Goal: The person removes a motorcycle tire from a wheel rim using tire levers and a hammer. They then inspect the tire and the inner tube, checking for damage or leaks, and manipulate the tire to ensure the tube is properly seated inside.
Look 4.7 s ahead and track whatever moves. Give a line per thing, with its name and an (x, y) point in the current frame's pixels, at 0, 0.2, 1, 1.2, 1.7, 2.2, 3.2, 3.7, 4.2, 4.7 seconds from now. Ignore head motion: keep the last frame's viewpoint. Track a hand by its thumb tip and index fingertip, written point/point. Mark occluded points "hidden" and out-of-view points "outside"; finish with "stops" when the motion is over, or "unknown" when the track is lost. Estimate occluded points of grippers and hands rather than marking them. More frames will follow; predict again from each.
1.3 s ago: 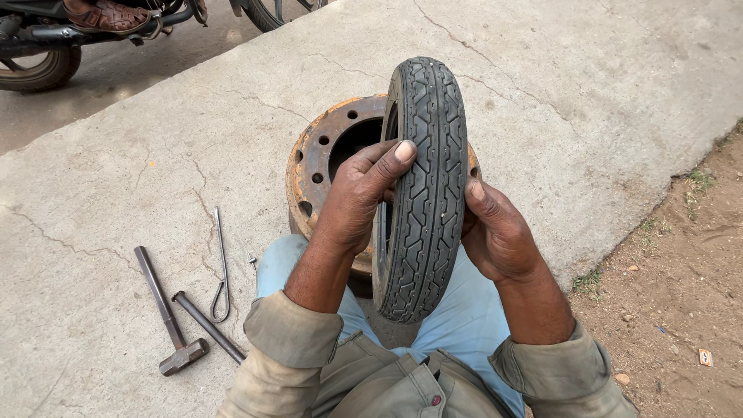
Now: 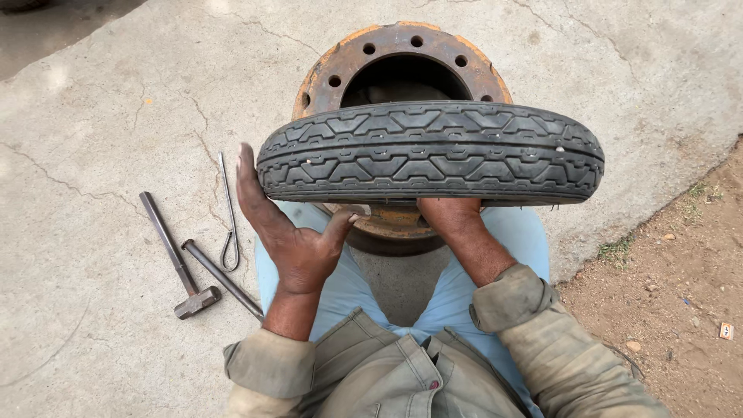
black motorcycle tire: (430, 153) (432, 188) (443, 196) (464, 239) (473, 143) (440, 169) (467, 262) (460, 250) (461, 240) (438, 200)
left hand: (364, 212)/(248, 165) (359, 209)/(334, 195) (364, 245)/(364, 238) (370, 256)/(369, 245) (371, 203)/(334, 201) (329, 188)/(270, 182) (358, 252)/(359, 247) (354, 253)/(354, 246) (362, 248)/(361, 239) (362, 236)/(363, 227)
right hand: (416, 172)/(420, 161) (412, 178)/(416, 167) (408, 183)/(416, 174) (408, 186)/(416, 178) (408, 189)/(417, 178) (414, 193)/(428, 182) (412, 197)/(433, 185) (417, 193)/(430, 185) stops

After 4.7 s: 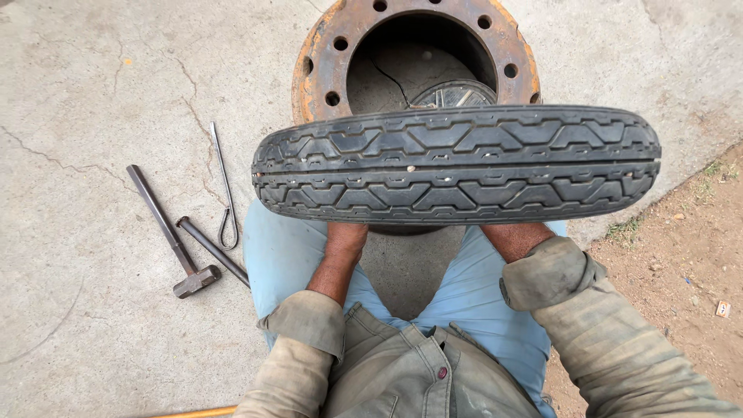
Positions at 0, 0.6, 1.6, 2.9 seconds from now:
black motorcycle tire: (456, 165) (436, 207) (422, 159) (432, 139)
left hand: (371, 203)/(371, 193) (370, 203)/(366, 194) (336, 160)/(265, 156) (371, 173)/(360, 161)
right hand: (435, 164)/(454, 147) (426, 157)/(452, 140) (412, 145)/(410, 122) (441, 140)/(443, 126)

